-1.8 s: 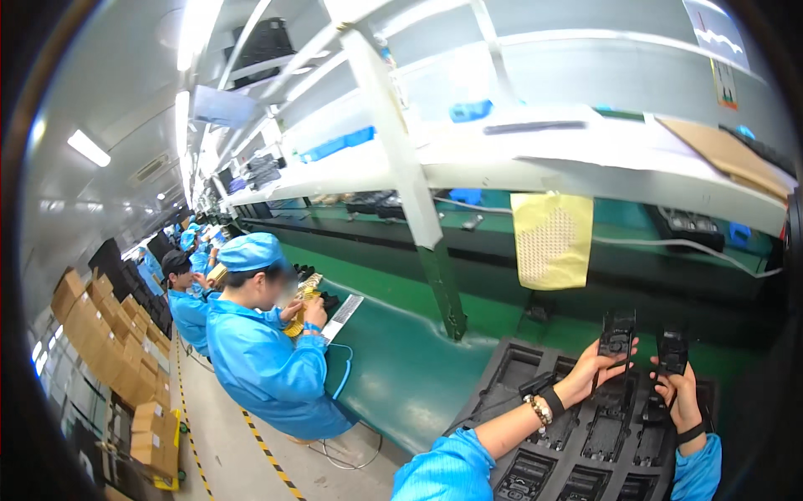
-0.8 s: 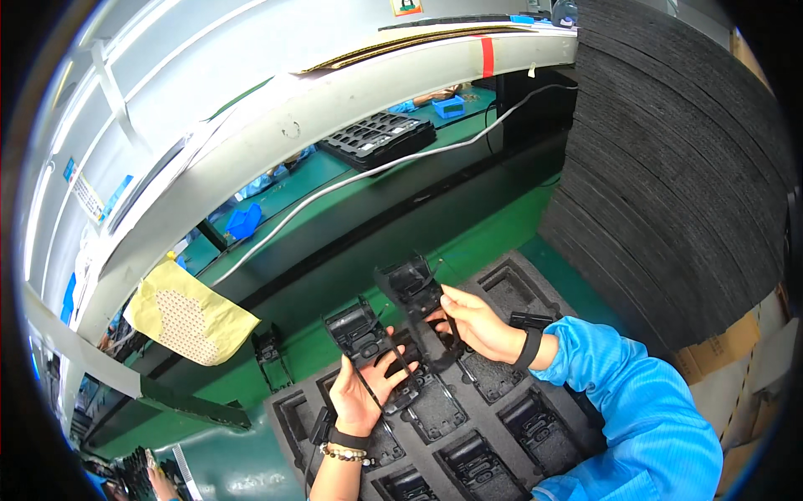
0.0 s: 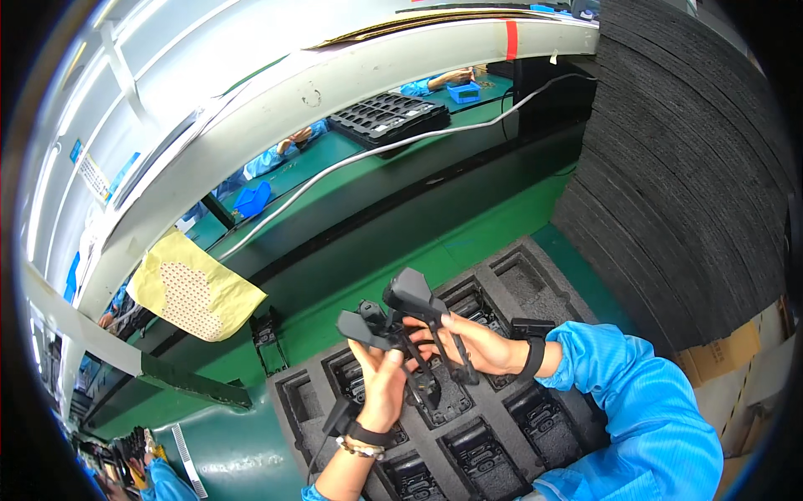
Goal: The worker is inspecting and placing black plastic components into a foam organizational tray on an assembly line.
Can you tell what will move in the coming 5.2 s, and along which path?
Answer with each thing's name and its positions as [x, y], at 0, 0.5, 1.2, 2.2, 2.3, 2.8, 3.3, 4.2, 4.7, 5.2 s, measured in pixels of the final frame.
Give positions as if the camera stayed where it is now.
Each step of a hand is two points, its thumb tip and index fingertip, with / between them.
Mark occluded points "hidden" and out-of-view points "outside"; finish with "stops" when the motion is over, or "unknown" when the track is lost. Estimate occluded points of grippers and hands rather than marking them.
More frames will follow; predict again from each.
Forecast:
black plastic housing frame: [386, 348] [382, 327] [388, 332] [401, 344] [404, 343] [392, 364] [287, 290] [266, 354] stops
black plastic housing frame: [427, 316] [433, 297] [426, 306] [424, 303] [426, 304] [427, 297] [410, 254] [390, 287] stops
black plastic housing frame: [358, 391] [358, 391] [358, 391] [358, 391] [358, 391] [358, 391] [358, 391] [358, 391] [345, 391] [371, 357]
black plastic housing frame: [477, 319] [477, 319] [477, 319] [477, 319] [477, 319] [477, 319] [477, 319] [477, 319] [479, 325] [436, 309]
left hand: [393, 351]/[360, 322] [359, 333]/[352, 324] [356, 332]/[359, 321] [411, 357]/[338, 310] [413, 357]/[341, 309] [388, 346]/[387, 320] [285, 293]/[284, 283] [355, 401]/[342, 366] [329, 385]/[332, 374] [380, 360]/[380, 324]
right hand: [441, 318]/[413, 310] [452, 284]/[430, 292] [447, 290]/[426, 300] [439, 346]/[414, 304] [438, 349]/[414, 304] [435, 321]/[412, 302] [410, 243]/[403, 242] [504, 334]/[493, 294] [491, 301]/[484, 286] [431, 321]/[411, 297]

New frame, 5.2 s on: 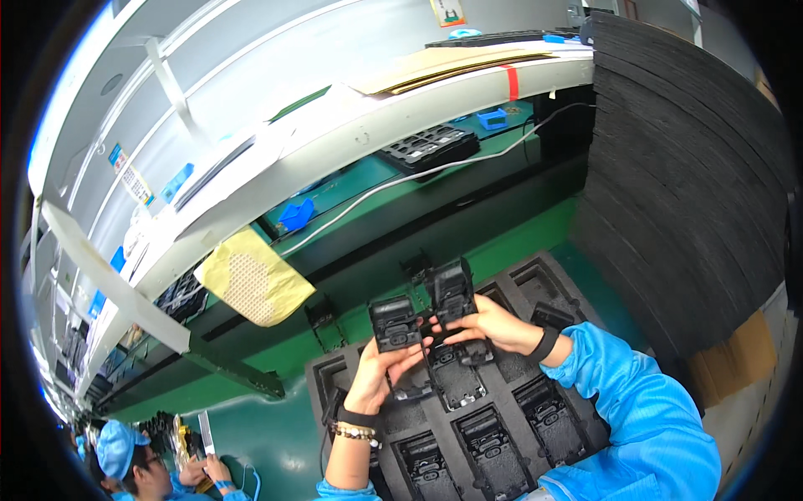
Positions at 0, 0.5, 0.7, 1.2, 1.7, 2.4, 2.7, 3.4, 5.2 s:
black plastic housing frame: [400, 341] [395, 322] [396, 324] [402, 332] [408, 331] [374, 319] [398, 318] [397, 320] hidden
black plastic housing frame: [457, 307] [449, 319] [451, 320] [452, 310] [442, 333] [446, 314] [449, 311] [444, 321] [485, 303]
left hand: [407, 349]/[410, 320] [370, 331]/[407, 316] [372, 332]/[408, 315] [414, 348]/[403, 322] [437, 359]/[390, 325] [370, 338]/[379, 328] [385, 339]/[387, 333] [388, 341]/[390, 336] outside
right hand: [453, 319]/[438, 299] [458, 313]/[431, 310] [464, 299]/[430, 310] [471, 303]/[448, 315] [449, 354]/[438, 320] [463, 305]/[439, 312] [465, 302]/[445, 309] [459, 311]/[444, 320] [493, 285]/[472, 302]

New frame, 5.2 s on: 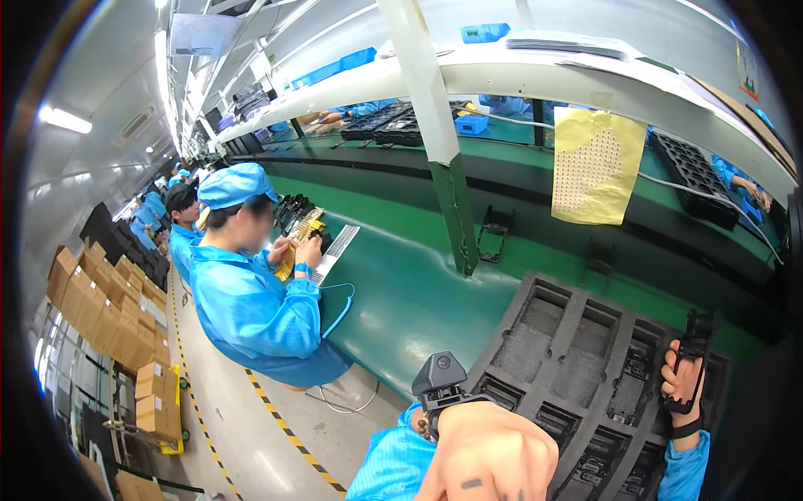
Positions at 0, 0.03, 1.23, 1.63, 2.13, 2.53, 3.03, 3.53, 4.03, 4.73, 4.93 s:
black plastic housing frame: hidden hidden hidden hidden [571, 270] [557, 278] [547, 278] [544, 263] [546, 277] [613, 303] [609, 303]
black plastic housing frame: [689, 354] [690, 355] [691, 355] [691, 354] [689, 353] [689, 353] [682, 345] [677, 341] [678, 330] [672, 303] [668, 310]
left hand: outside outside outside outside [550, 231]/[572, 265] [551, 242]/[550, 277] [543, 247]/[534, 268] [531, 242]/[526, 260] [541, 246]/[544, 274] [611, 294]/[613, 285] [605, 295]/[612, 286]
right hand: [697, 347]/[677, 344] [697, 347]/[678, 344] [699, 347]/[675, 344] [698, 346]/[676, 342] [694, 343]/[670, 341] [694, 341]/[668, 342] [681, 327]/[656, 330] [676, 315]/[652, 327] [682, 316]/[654, 321] [657, 323]/[656, 297] [657, 331]/[653, 306]

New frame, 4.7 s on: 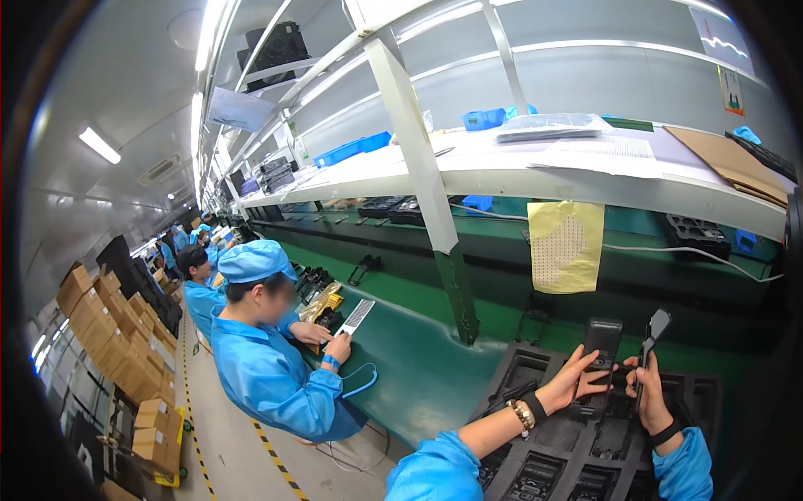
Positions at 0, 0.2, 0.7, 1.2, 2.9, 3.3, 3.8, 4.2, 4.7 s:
black plastic housing frame: [600, 358] [596, 354] [605, 354] [626, 353] [624, 355] [620, 350] [718, 322] [709, 337] [709, 337]
black plastic housing frame: [650, 351] [648, 358] [643, 363] [633, 361] [650, 341] [631, 332] stops
left hand: [596, 351]/[600, 343] [591, 353]/[599, 344] [590, 351]/[604, 342] [601, 381]/[596, 344] [593, 354]/[593, 354] [590, 357]/[593, 341] [590, 358]/[602, 353] [590, 358]/[602, 357] [477, 464]/[483, 424]
right hand: [640, 370]/[641, 347] [641, 377]/[641, 356] [632, 385]/[639, 360] [617, 391]/[627, 357] [660, 330]/[658, 325] [611, 375]/[605, 377] [715, 332]/[711, 333] [702, 340]/[713, 330] [626, 433]/[638, 394]

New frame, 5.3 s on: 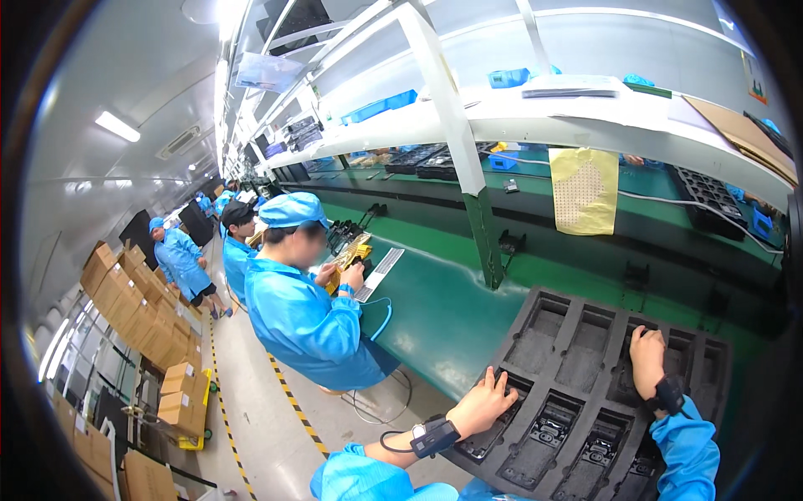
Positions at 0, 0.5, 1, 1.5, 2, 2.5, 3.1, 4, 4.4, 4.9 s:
black plastic housing frame: [492, 416] [558, 344] [626, 315] [618, 323] [624, 323] [618, 331] [622, 324] stops
black plastic housing frame: [637, 369] [666, 358] [658, 336] [664, 334] [668, 331] stops
left hand: [490, 408]/[510, 389] [527, 347]/[572, 301] [623, 325]/[633, 306] [614, 333]/[621, 315] [616, 309]/[632, 314] [614, 334]/[610, 295] [636, 361]/[637, 355] [635, 359]/[633, 355] [643, 353]/[642, 354] [639, 354]/[635, 358]
right hand: [647, 349]/[646, 326] [679, 346]/[674, 306] [654, 355]/[656, 329] [652, 356]/[654, 326] [670, 336]/[660, 321] [651, 355]/[657, 323] [644, 355]/[650, 330] [640, 356]/[664, 329] [646, 352]/[654, 331] [649, 351]/[655, 330]

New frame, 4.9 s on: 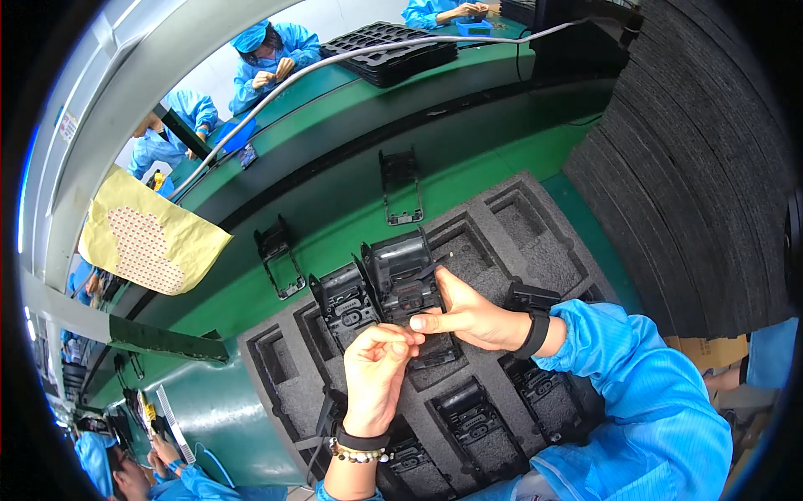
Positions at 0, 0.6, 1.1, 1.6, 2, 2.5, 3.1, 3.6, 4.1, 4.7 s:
black plastic housing frame: [410, 293] [412, 293] [413, 295] [408, 291] [415, 277] [418, 278] [420, 286] [419, 283] [418, 284] [423, 276]
left hand: [402, 342]/[403, 343] [397, 339]/[401, 346] [398, 336]/[397, 345] [400, 332]/[406, 326] [392, 311]/[379, 286] [392, 301]/[378, 284] [284, 301]/[283, 293] [344, 300]/[311, 299] [339, 292]/[356, 286] [335, 302]/[374, 274]
right hand: [412, 324]/[401, 271] [413, 321]/[402, 268] [415, 316]/[403, 274] [416, 303]/[403, 271] [424, 283]/[408, 257] [427, 282]/[413, 256] [427, 280]/[413, 254] [438, 243]/[408, 254] stops

